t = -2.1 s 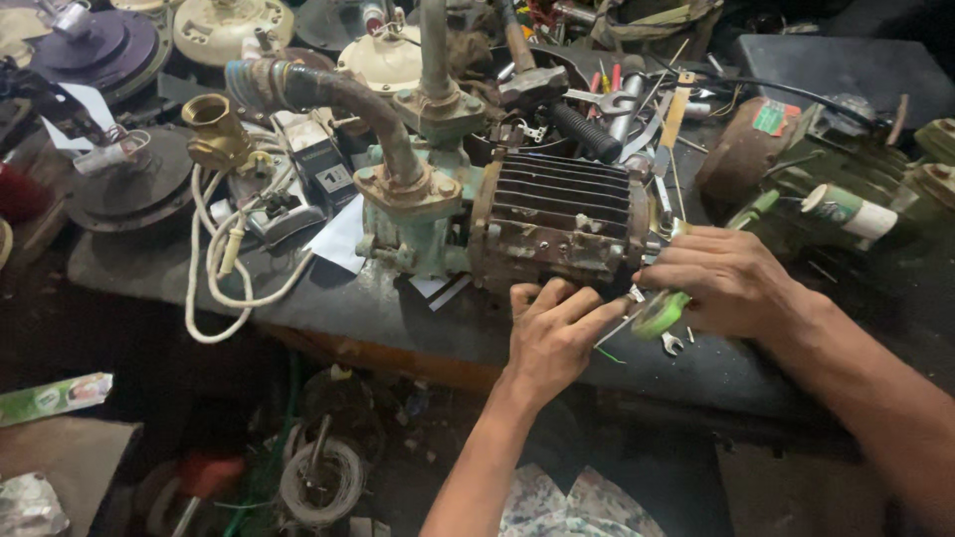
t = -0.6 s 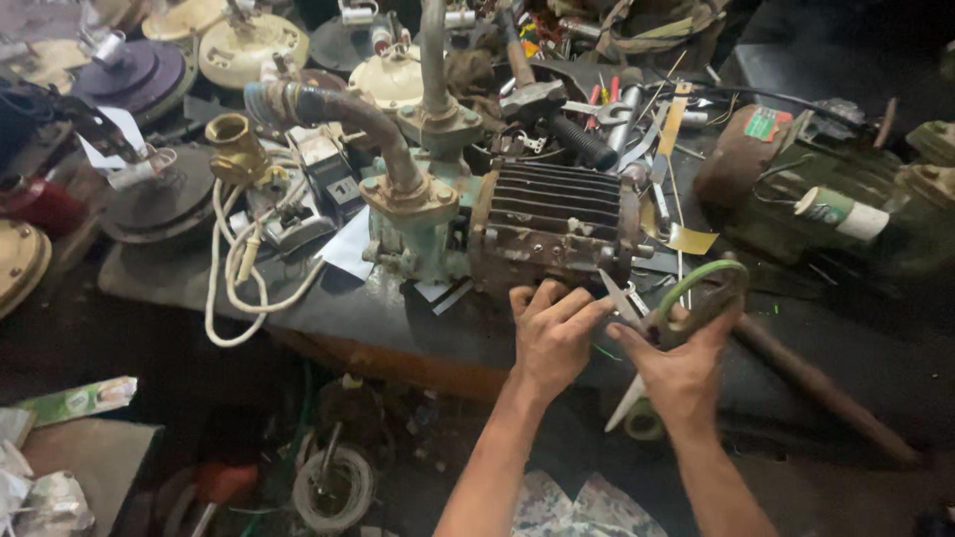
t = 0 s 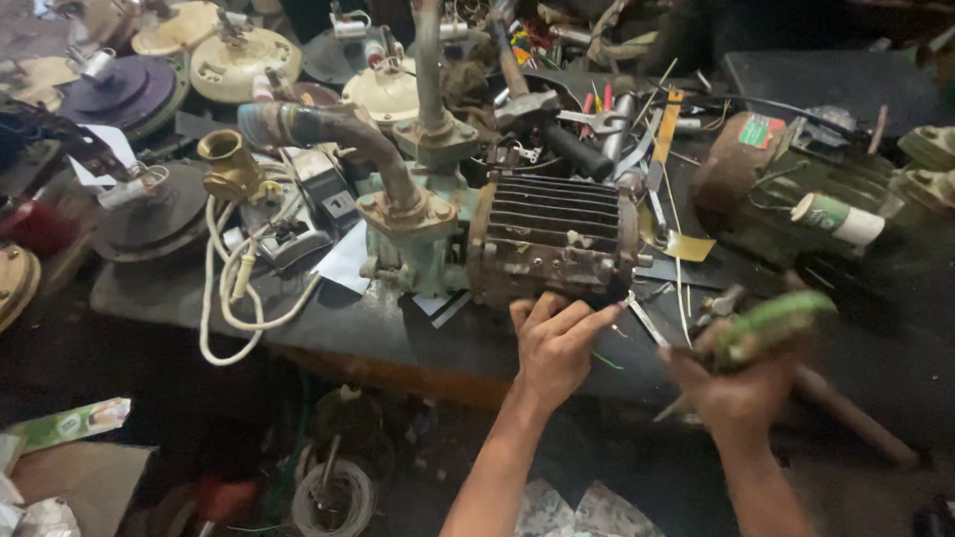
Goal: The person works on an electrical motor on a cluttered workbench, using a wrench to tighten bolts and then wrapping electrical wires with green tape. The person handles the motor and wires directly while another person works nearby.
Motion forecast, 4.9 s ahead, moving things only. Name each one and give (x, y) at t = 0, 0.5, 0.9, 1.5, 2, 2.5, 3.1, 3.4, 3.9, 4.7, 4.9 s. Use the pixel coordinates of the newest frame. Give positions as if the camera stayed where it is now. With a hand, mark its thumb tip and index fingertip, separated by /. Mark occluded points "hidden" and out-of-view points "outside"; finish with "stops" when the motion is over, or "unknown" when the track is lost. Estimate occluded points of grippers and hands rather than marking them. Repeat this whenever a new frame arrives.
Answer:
green-handled scissors: (734, 346) (668, 339) (784, 319) (713, 325) (684, 340) (649, 380) (722, 385) (627, 401) (663, 414) (722, 413) (754, 441)
left hand: (591, 325)/(619, 309) (592, 323)/(616, 308) (594, 319)/(613, 307) (594, 326)/(602, 318) (598, 322)/(599, 328) (592, 326)/(610, 311) (591, 325)/(609, 310) (593, 326)/(606, 317) (596, 327)/(611, 314) stops
right hand: (654, 354)/(772, 295) (627, 361)/(703, 279) (850, 310)/(778, 267) (640, 348)/(607, 307) (629, 330)/(611, 303) (630, 353)/(624, 306) (724, 331)/(723, 306) (624, 357)/(623, 319) (649, 361)/(657, 311) (712, 393)/(697, 330) (786, 498)/(695, 344)

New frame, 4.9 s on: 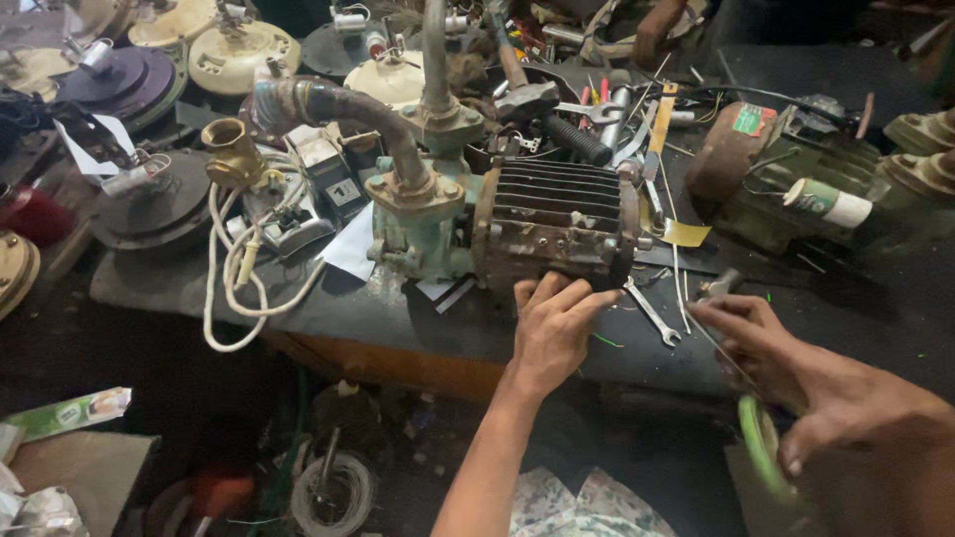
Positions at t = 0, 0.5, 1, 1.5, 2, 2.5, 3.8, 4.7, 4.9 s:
green-handled scissors: (751, 406) (703, 407) (734, 272) (652, 291) (666, 283) (725, 349) (664, 297) (668, 326) (674, 348)
right hand: (781, 457)/(693, 316) (690, 409)/(663, 365) (732, 287)/(729, 240) (632, 305)/(621, 258) (666, 296)/(651, 231) (700, 360)/(668, 281) (652, 298)/(611, 292) (629, 315)/(613, 286) (672, 318)/(672, 293)

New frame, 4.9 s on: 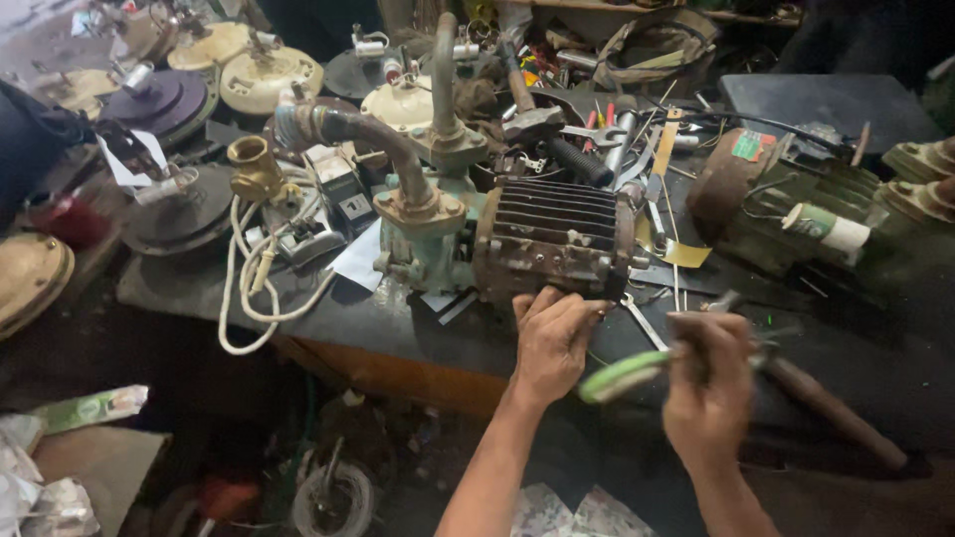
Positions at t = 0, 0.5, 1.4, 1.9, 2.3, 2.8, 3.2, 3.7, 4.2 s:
green-handled scissors: (664, 362) (641, 358) (716, 501) (699, 532) (677, 535) (603, 418) (603, 416) (606, 410) (696, 409)
white motor lead wires: hidden hidden (573, 317) (572, 329) (577, 332) (569, 336) (566, 336) (566, 330) (569, 338)
left hand: (596, 314)/(607, 303) (594, 320)/(597, 321) (546, 324)/(556, 301) (537, 347)/(539, 330) (544, 358)/(526, 328) (545, 366)/(520, 329) (542, 366)/(511, 331) (541, 366)/(507, 330) (526, 364)/(491, 323)
right hand: (663, 333)/(663, 309) (617, 338)/(611, 306) (719, 489)/(719, 463) (702, 532)/(688, 503) outside/(650, 487) (605, 426)/(582, 384) (607, 422)/(582, 381) (609, 425)/(585, 383) (669, 414)/(717, 375)

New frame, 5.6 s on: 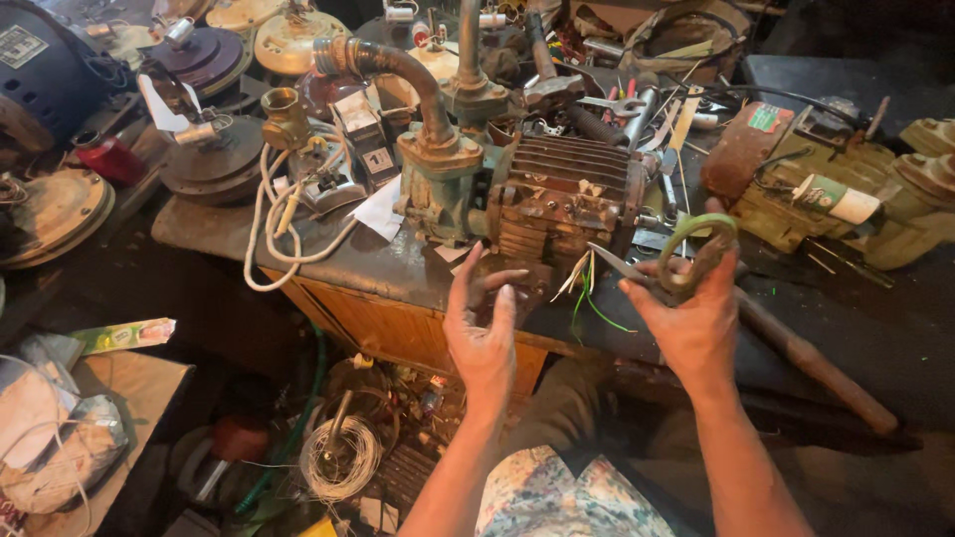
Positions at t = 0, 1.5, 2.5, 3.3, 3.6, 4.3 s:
green-handled scissors: (668, 272) (671, 262) (680, 262) (652, 264) (687, 301) (699, 296)
white motor lead wires: (576, 276) (600, 264) (611, 270) stops
left hand: (507, 291)/(480, 244) (610, 277)/(608, 189) (602, 270)/(618, 180) (601, 273)/(614, 176) (602, 268)/(608, 172) (598, 267)/(602, 169)
right hand: (622, 283)/(713, 201) (630, 284)/(725, 187) (639, 289)/(699, 214) (636, 289)/(651, 220) (665, 331)/(682, 271) (661, 328)/(656, 249)

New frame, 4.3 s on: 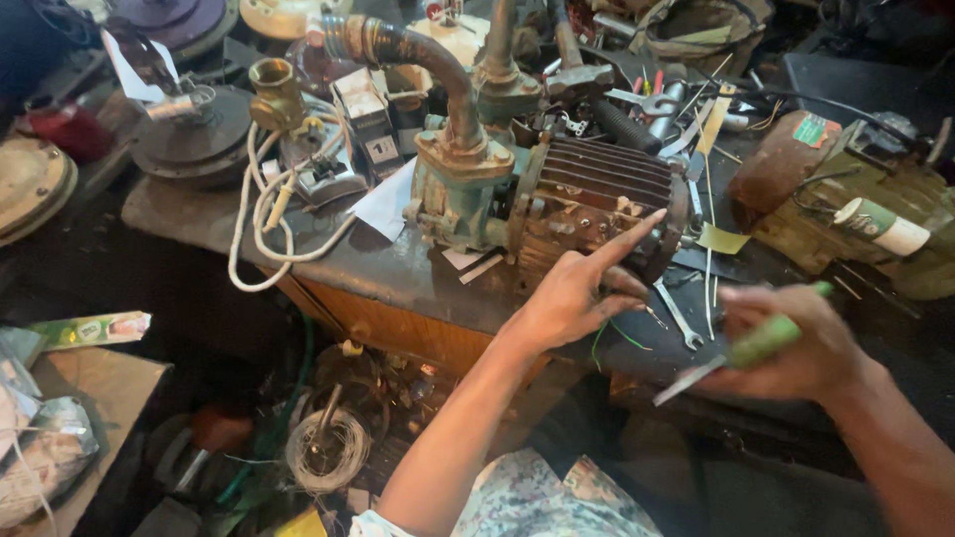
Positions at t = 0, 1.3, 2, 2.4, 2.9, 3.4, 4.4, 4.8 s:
green-handled scissors: (746, 351) (760, 394) (682, 355) (699, 396) (653, 376) (678, 407) (759, 421) (783, 309)
left hand: (636, 309)/(654, 208) (643, 311)/(651, 208) (644, 303)/(630, 201) (645, 301)/(625, 200) (646, 302)/(617, 199) (647, 306)/(618, 204) (641, 311)/(642, 205) (642, 313)/(641, 207)
right hand: (699, 378)/(702, 295) (741, 373)/(732, 340) (673, 323)/(673, 298) (715, 351)/(724, 312) (666, 326)/(667, 301) (686, 352)/(695, 314) (743, 449)/(702, 348) (756, 320)/(799, 265)

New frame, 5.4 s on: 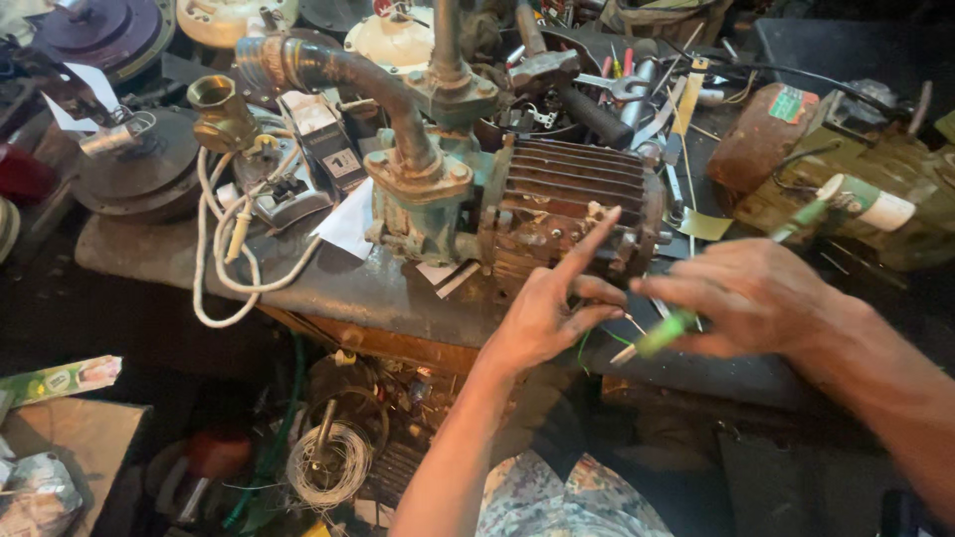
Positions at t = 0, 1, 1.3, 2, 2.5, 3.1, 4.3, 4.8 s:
green-handled scissors: (675, 325) (756, 306) (684, 318) (693, 315) (743, 393) (798, 339) (744, 386) (673, 353)
left hand: (619, 315)/(611, 205) (619, 310)/(615, 208) (617, 314)/(610, 214) (618, 310)/(607, 214) (618, 310)/(603, 212) (612, 311)/(600, 209) (616, 313)/(584, 208) (616, 309)/(585, 205)
right hand: (666, 349)/(654, 281) (700, 337)/(832, 268) (626, 321)/(762, 258) (633, 327)/(777, 258) (654, 409)/(811, 301) (773, 301)/(726, 285) (719, 349)/(719, 328) (650, 340)/(643, 306)

